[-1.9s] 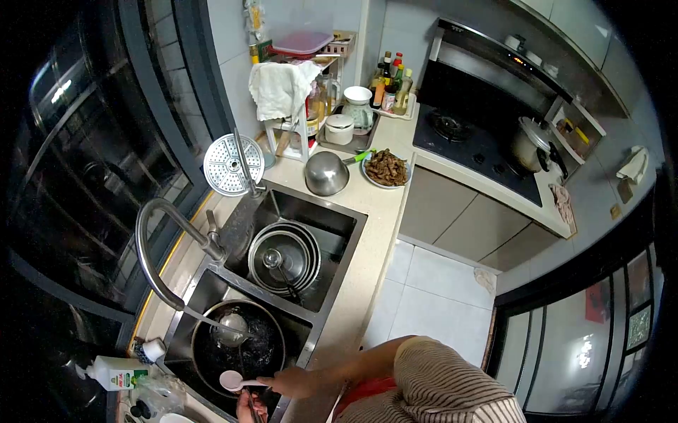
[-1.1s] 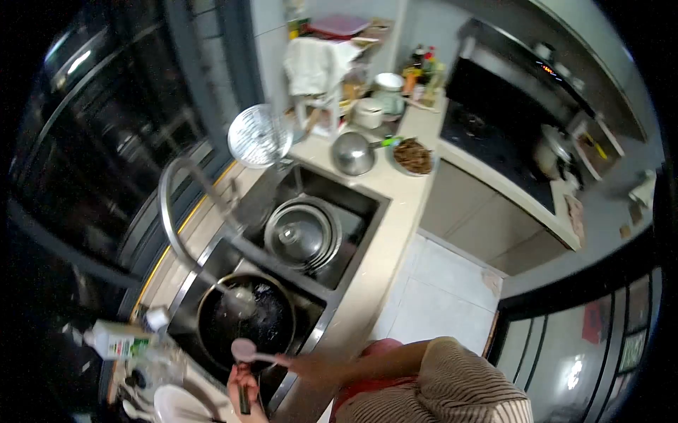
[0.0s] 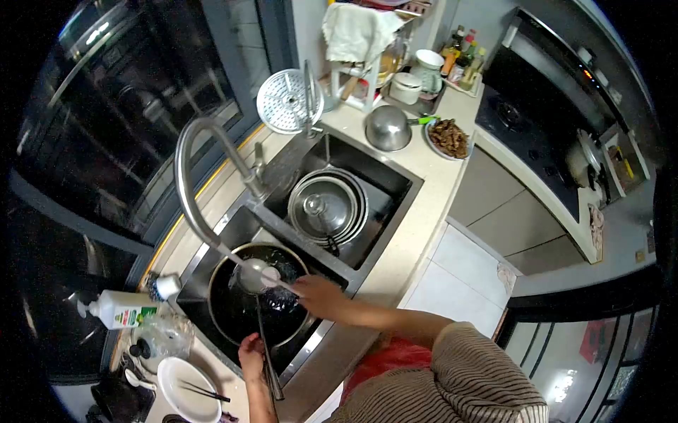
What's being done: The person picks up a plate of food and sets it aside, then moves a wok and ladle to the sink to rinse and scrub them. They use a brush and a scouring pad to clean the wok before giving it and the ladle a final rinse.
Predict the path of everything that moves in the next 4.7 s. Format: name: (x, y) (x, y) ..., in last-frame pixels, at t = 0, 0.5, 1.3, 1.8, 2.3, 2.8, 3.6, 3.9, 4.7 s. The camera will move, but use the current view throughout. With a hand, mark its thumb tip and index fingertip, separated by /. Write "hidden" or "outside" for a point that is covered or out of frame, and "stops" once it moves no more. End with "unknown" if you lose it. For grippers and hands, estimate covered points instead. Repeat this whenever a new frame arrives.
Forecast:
blue plate of fried fish: (448, 139) (448, 139) (455, 165) outside outside outside outside outside outside
pink dish brush: (282, 283) (296, 278) stops
left hand: (257, 341)/(255, 334) (353, 256)/(341, 247) (448, 184)/(430, 168) outside outside outside outside outside outside
right hand: (306, 296)/(297, 282) (480, 139)/(478, 139) (470, 147)/(463, 148) (475, 370)/(451, 363) outside outside outside outside outside

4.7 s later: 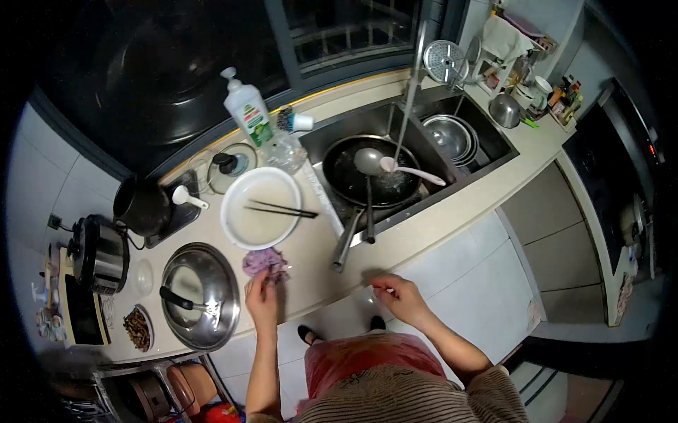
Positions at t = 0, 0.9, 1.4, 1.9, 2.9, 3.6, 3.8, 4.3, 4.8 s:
long steel ladle: (369, 194) (375, 188) (389, 179) (377, 177) (403, 121) (387, 180) (382, 182) (381, 184) (389, 190)
pink dish brush: (408, 170) (397, 162) (390, 156) (393, 175) (430, 137) (406, 165) (405, 172) (393, 153) (373, 167)
left hand: (269, 286)/(262, 275) (380, 212)/(372, 205) (397, 197)/(400, 197) (379, 182)/(388, 185) (397, 107)/(399, 106) (390, 175)/(397, 179) (386, 178)/(392, 180) (389, 178)/(389, 179) (394, 186)/(392, 187)
right hand: (377, 291)/(373, 281) (414, 177)/(402, 160) (398, 164)/(395, 158) (402, 176)/(391, 172) (429, 134)/(420, 129) (412, 168)/(403, 163) (414, 174)/(403, 167) (397, 159)/(392, 156) (381, 173)/(374, 162)

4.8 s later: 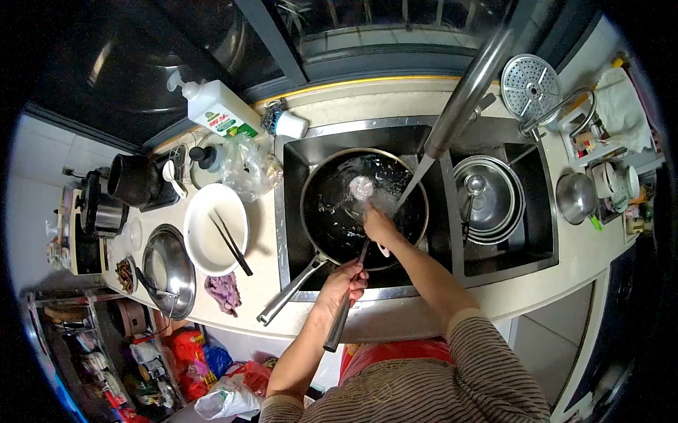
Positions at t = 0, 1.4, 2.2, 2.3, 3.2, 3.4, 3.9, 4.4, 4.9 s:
long steel ladle: (362, 254) (299, 222) (297, 220) (298, 220) (302, 222) (302, 222) (304, 224) (304, 220) (307, 219)
pink dish brush: (368, 205) (356, 191) (359, 204) (349, 230) (397, 231) (382, 191) (396, 247) (360, 210) (383, 194)
left hand: (360, 263)/(360, 261) (298, 276)/(291, 262) (299, 276)/(291, 264) (300, 277)/(292, 265) (301, 277)/(293, 264) stops
right hand: (371, 219)/(371, 199) (351, 200)/(353, 187) (364, 220)/(362, 217) (357, 243)/(351, 241) (405, 237)/(398, 231) (385, 206)/(381, 192) (402, 248)/(399, 246) (369, 218)/(370, 219) (388, 203)/(389, 202)

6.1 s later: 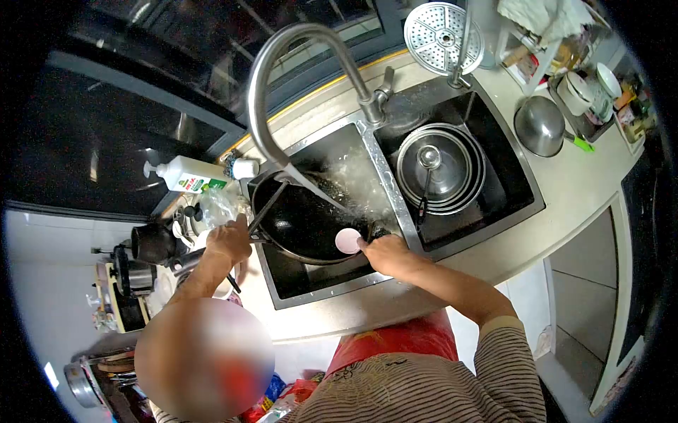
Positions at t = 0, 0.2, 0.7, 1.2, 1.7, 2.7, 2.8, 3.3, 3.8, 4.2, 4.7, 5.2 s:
black wok with steel handle: (305, 218) (307, 220) (313, 215) (333, 218) (334, 225) (325, 218) stops
long steel ladle: (269, 205) (284, 203) (297, 197) (288, 231) (289, 259) (295, 252) (310, 251) (319, 243) (334, 213) (344, 210) (337, 221) (327, 239)
pink dish brush: (359, 243) (365, 252) (355, 256) (377, 233) (328, 234) (345, 226) (344, 235) (327, 246) (368, 228) (326, 210) (312, 211) (359, 230)
left hand: (242, 244)/(240, 227) (249, 233)/(250, 216) (254, 228)/(254, 213) (274, 276)/(269, 252) (282, 298)/(277, 291) (291, 262)/(301, 264) (306, 257)/(316, 259) (318, 247)/(324, 247) (331, 204)/(332, 206) (341, 201)/(347, 199) (325, 215)/(328, 206) (321, 263)/(324, 251)
right hand: (373, 253)/(368, 240) (374, 259)/(365, 249) (362, 268)/(354, 260) (383, 248)/(385, 248) (342, 242)/(340, 231) (347, 232)/(347, 225) (349, 241)/(349, 236) (338, 247)/(332, 240) (366, 230)/(364, 222) (346, 204)/(342, 204) (325, 205)/(320, 205) (324, 195)/(322, 205)

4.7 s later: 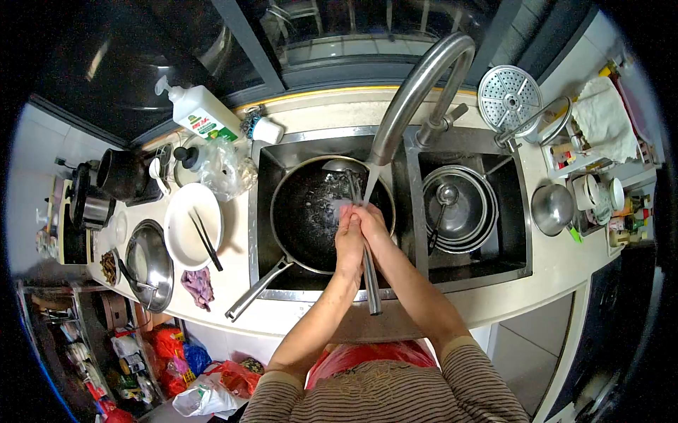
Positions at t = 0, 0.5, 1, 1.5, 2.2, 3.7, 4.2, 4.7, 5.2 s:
black wok with steel handle: (332, 215) (332, 215) (332, 215) (332, 215) (332, 214) (339, 214) (331, 213) (311, 213) (316, 216)
long steel ladle: (361, 227) (344, 243) (338, 238) (299, 241) (288, 224) (310, 234) (307, 196) (317, 186) (309, 175)
pink dish brush: (345, 210) (390, 247) (390, 247) (361, 229) (304, 199) (373, 215) (385, 266) (387, 278) (403, 269)
left hand: (354, 218)/(356, 209) (340, 269)/(340, 255) (336, 267)/(336, 267) (291, 295)/(288, 280) (268, 290)/(263, 278) (284, 281)/(279, 274) (258, 252)/(257, 236) (242, 208)/(244, 197) (241, 236)/(239, 214)
right hand: (354, 206)/(347, 205) (351, 194)/(344, 203) (336, 215)/(335, 226) (374, 243)/(376, 229) (332, 218)/(325, 200) (375, 229)/(378, 228) (383, 284)/(377, 277) (375, 298)/(363, 276) (383, 295)/(374, 262)

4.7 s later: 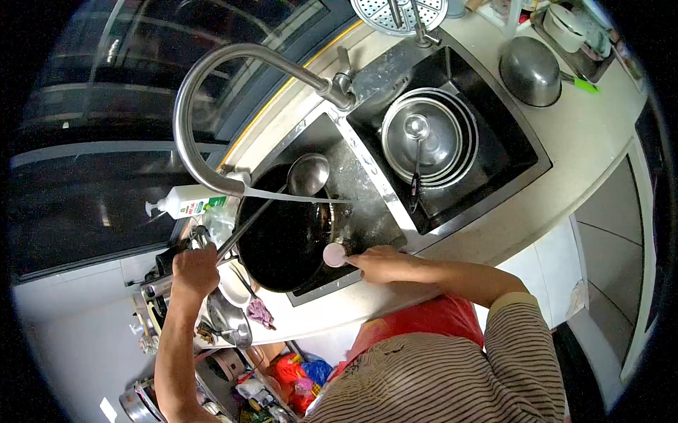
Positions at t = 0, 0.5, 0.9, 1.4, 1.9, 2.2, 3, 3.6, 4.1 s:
black wok with steel handle: (286, 227) (297, 227) (308, 228) (306, 230) (298, 233) (298, 232) (287, 237) stops
long steel ladle: (254, 218) (253, 210) (281, 234) (286, 250) (276, 250) (279, 246) (273, 245) (277, 247) (282, 246)
pink dish brush: (346, 258) (340, 248) (347, 215) (324, 212) (333, 213) (300, 242) (333, 211) (343, 202) (338, 205)
left hand: (209, 264)/(209, 256) (229, 277)/(223, 263) (266, 290)/(262, 273) (294, 300)/(283, 289) (291, 298)/(282, 292) (293, 298)/(284, 293) (291, 296)/(283, 293) (290, 297)/(285, 295) (293, 297)/(288, 290)
right hand: (366, 273)/(351, 257) (361, 271)/(343, 245) (361, 226)/(361, 221) (342, 225)/(346, 222) (351, 220)/(342, 213) (322, 242)/(320, 237) (350, 207)/(352, 201) (372, 212)/(362, 199) (359, 213)/(353, 202)

